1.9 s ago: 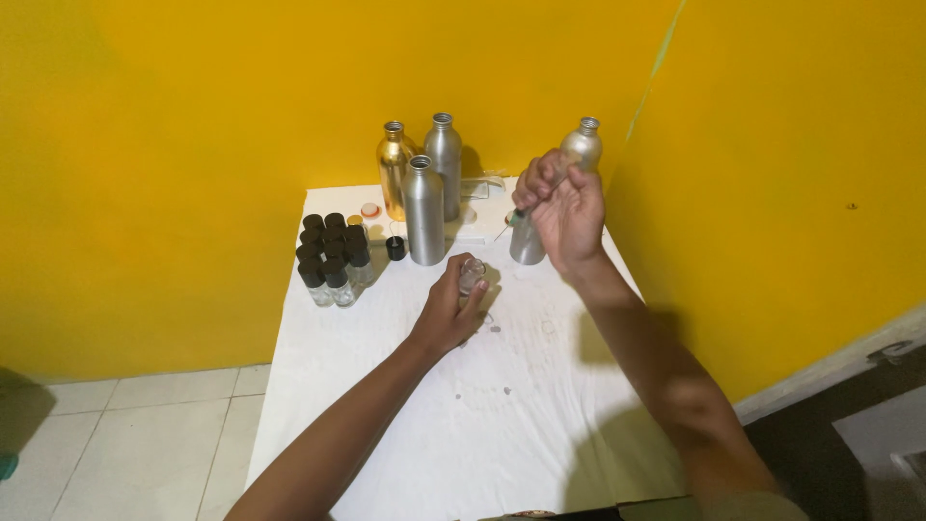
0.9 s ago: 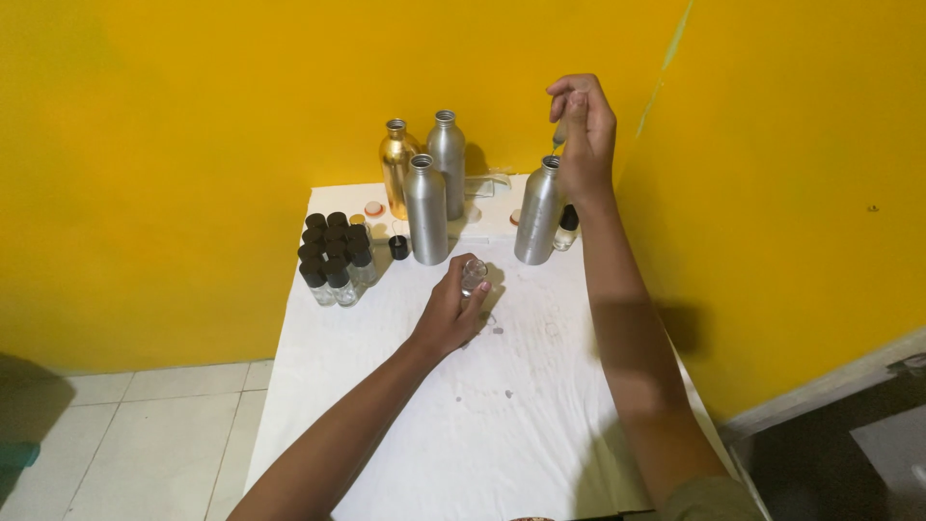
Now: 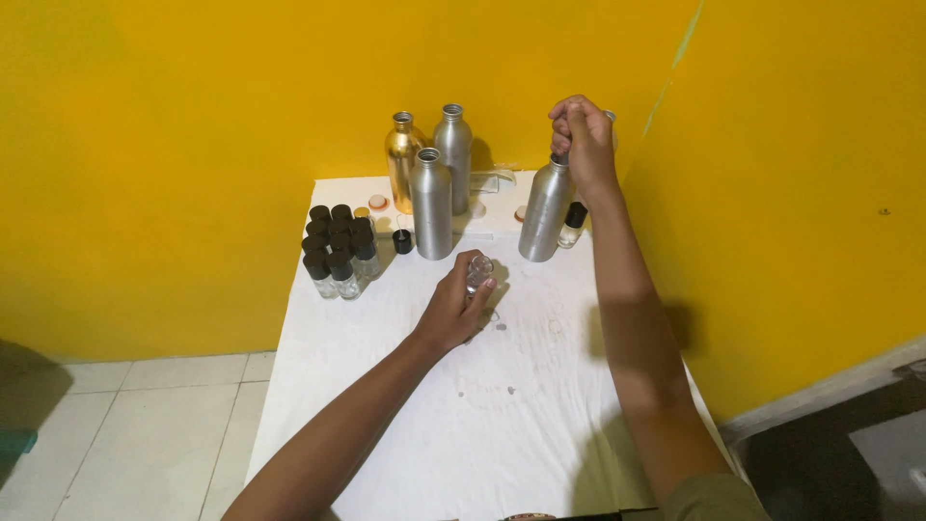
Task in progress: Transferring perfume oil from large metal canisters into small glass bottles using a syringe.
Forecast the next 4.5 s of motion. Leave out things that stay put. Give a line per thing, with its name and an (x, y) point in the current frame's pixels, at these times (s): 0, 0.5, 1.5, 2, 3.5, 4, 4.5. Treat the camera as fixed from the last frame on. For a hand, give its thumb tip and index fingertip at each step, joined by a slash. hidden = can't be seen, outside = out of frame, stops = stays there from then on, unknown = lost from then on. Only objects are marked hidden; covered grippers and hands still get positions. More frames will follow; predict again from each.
plastic syringe with needle: (566, 139) hidden hidden (576, 132) (523, 186) (513, 197) (512, 203)
right hand: (570, 102)/(554, 118) (571, 101)/(548, 115) (567, 98)/(550, 115) (591, 91)/(573, 107) (562, 130)/(547, 185) (540, 141)/(537, 192) (534, 148)/(534, 193)

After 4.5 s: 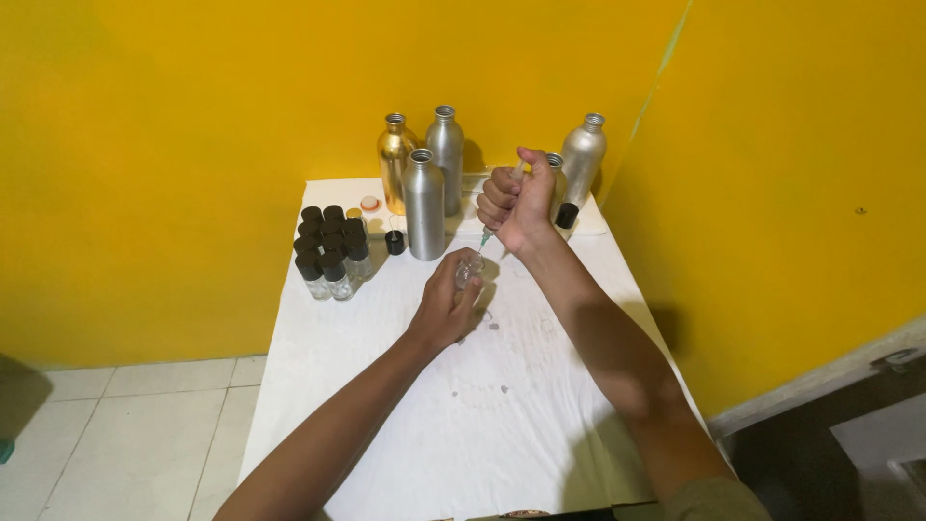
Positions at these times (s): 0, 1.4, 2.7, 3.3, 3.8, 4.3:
small clear glass bottle: (467, 272) (441, 263) (446, 265) stops
plastic syringe with needle: (505, 200) (621, 109) (565, 145) (550, 148) hidden hidden
left hand: (478, 275)/(477, 255) (433, 257)/(450, 237) (438, 259)/(458, 247) stops
right hand: (526, 145)/(526, 190) (658, 97)/(626, 106) (572, 112)/(553, 111) (558, 111)/(540, 123) (556, 109)/(538, 125) (558, 104)/(542, 111)

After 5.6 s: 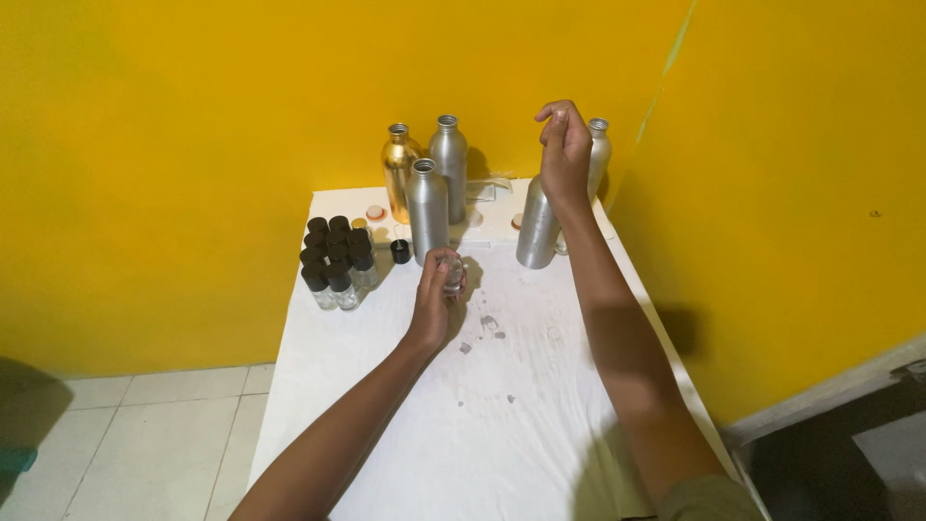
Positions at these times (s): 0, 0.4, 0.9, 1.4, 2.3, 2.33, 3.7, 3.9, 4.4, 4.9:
plastic syringe with needle: hidden (565, 135) (570, 135) (590, 122) (507, 195) (508, 196) (504, 210) (503, 210) (504, 210) (491, 183)
left hand: (442, 261)/(458, 256) (445, 270)/(460, 254) (443, 269)/(458, 253) (444, 278)/(457, 256) (473, 282)/(473, 265) (473, 282)/(473, 265) (477, 290)/(476, 266) (476, 288)/(473, 267) (480, 290)/(472, 269) (465, 278)/(464, 261)
right hand: (563, 112)/(541, 118) (558, 114)/(552, 107) (567, 114)/(563, 109) (605, 86)/(591, 98) (543, 141)/(525, 193) (543, 141)/(526, 193) (532, 155)/(526, 198) (529, 156)/(525, 197) (528, 159)/(525, 197) (517, 150)/(494, 162)

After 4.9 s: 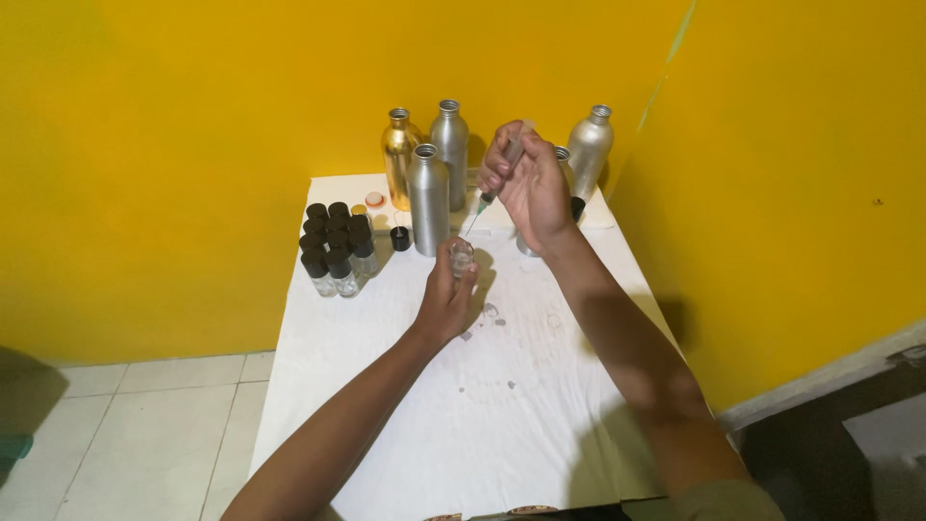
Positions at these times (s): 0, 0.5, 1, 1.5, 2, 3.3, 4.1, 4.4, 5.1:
plastic syringe with needle: (502, 168) (514, 156) (445, 81) (427, 119) hidden hidden (435, 117) (497, 81) (559, 196)
left hand: (472, 264)/(471, 248) (463, 258)/(460, 240) (467, 260)/(465, 240) (469, 260)/(466, 240) (469, 261)/(466, 240) (471, 263)/(470, 244) (473, 265)/(472, 247) (476, 265)/(473, 248) (489, 273)/(486, 256)
right hand: (530, 134)/(506, 146) (536, 110)/(515, 112) (457, 29)/(430, 39) (421, 75)/(403, 89) (415, 89)/(404, 108) (407, 87)/(396, 106) (424, 64)/(414, 78) (538, 30)/(505, 22) (621, 150)/(579, 201)

